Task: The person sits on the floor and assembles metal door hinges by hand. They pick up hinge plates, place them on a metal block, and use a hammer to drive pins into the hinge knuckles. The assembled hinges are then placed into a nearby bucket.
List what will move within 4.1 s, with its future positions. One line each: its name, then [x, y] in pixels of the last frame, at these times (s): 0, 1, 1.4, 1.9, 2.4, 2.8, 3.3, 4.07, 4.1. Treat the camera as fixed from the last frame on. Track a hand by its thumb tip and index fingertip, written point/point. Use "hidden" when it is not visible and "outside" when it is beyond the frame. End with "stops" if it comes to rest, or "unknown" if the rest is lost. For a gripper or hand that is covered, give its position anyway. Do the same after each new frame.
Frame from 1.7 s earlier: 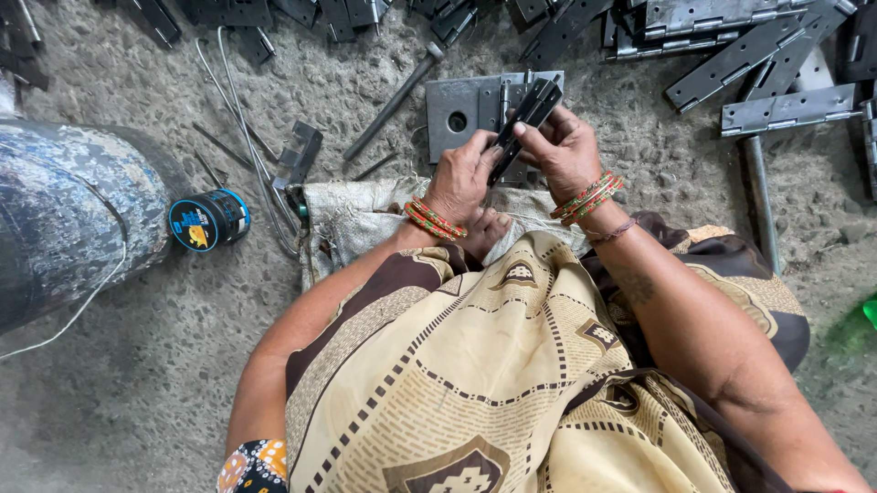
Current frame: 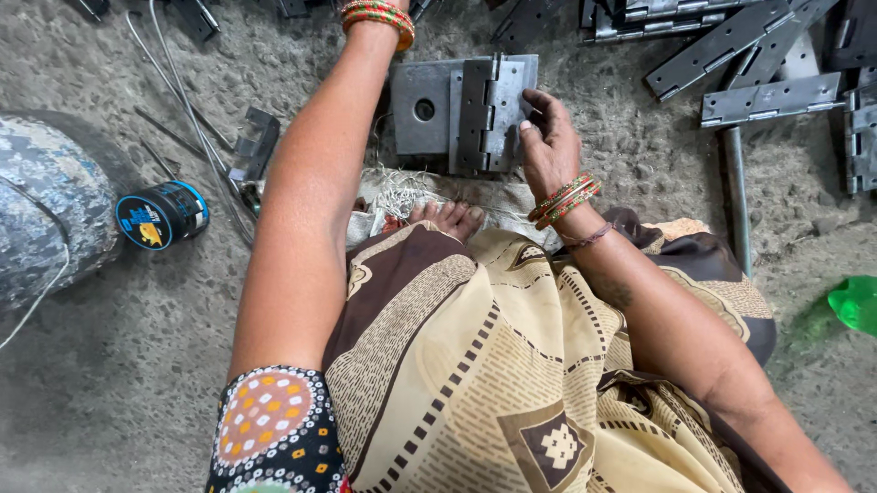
stack of metal hinges: [491, 115] [491, 115] [491, 115] [491, 115] [491, 115] [510, 120] [490, 119] [536, 97] [536, 97]
dark metal hinge: hidden hidden [422, 88] [543, 100] [558, 87] [515, 102] [435, 117] hidden hidden
right hand: [525, 125]/[528, 92] [534, 119]/[532, 92] [537, 124]/[533, 93] [557, 80]/[542, 69] [581, 80]/[560, 86] [558, 94]/[545, 113] [555, 78]/[549, 83] [504, 102]/[555, 89] [506, 103]/[556, 90]

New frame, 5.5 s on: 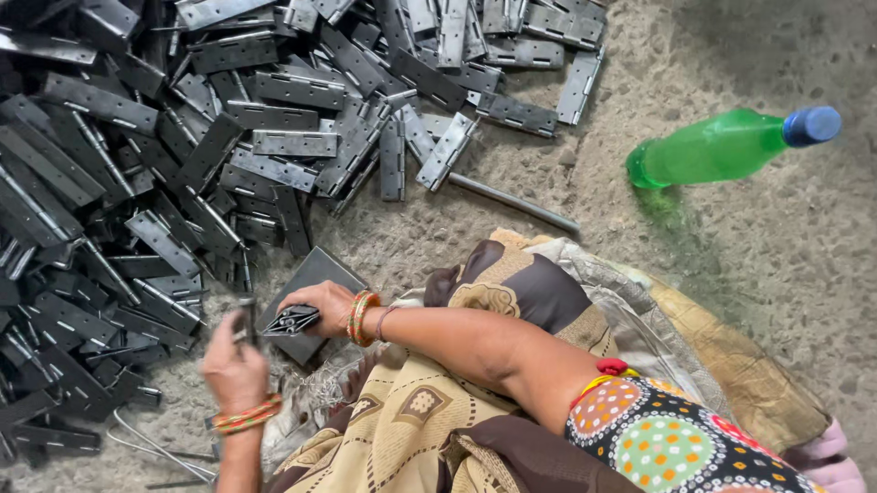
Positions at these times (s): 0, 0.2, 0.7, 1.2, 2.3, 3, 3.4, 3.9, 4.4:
stack of metal hinges: [292, 322] [288, 322] [297, 292] [308, 295] [326, 284] [325, 278] [329, 285] stops
steel hammering rod: [514, 203] [514, 203] [552, 186] [533, 197] [237, 345] outside [270, 296] [294, 313] outside
left hand: [240, 337]/[240, 303] [228, 284]/[238, 261] [509, 167]/[515, 160] [502, 198]/[506, 183] [247, 377]/[246, 374] outside [269, 349]/[268, 336] [286, 370]/[277, 361] [116, 489]/[93, 459]
right hand: [306, 331]/[280, 310] [302, 324]/[285, 308] [323, 311]/[304, 295] [329, 305]/[306, 285] [331, 298]/[319, 279] [323, 297]/[315, 278] [326, 300]/[316, 282] stops

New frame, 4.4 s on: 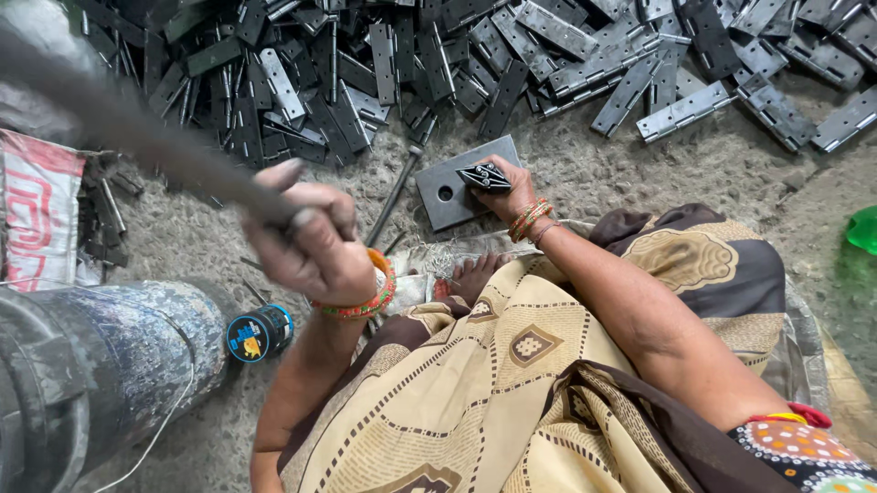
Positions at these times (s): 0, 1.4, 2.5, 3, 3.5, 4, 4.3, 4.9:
stack of metal hinges: [484, 178] [470, 162] [455, 205] [252, 275] [8, 480] hidden hidden hidden
steel hammering rod: [144, 134] [400, 135] [367, 182] stops
left hand: [333, 221]/[323, 186] [384, 199]/[382, 203] [486, 230]/[481, 190] [315, 288]/[283, 244] outside/[23, 334] [324, 197]/[327, 193] [357, 167]/[343, 164] [346, 131]/[313, 137]
right hand: [475, 190]/[477, 171] [474, 164]/[476, 143] [473, 155]/[471, 137] [336, 317]/[239, 230] [472, 196]/[460, 158] [532, 166]/[530, 155] [531, 154]/[529, 147] [499, 144]/[496, 139]

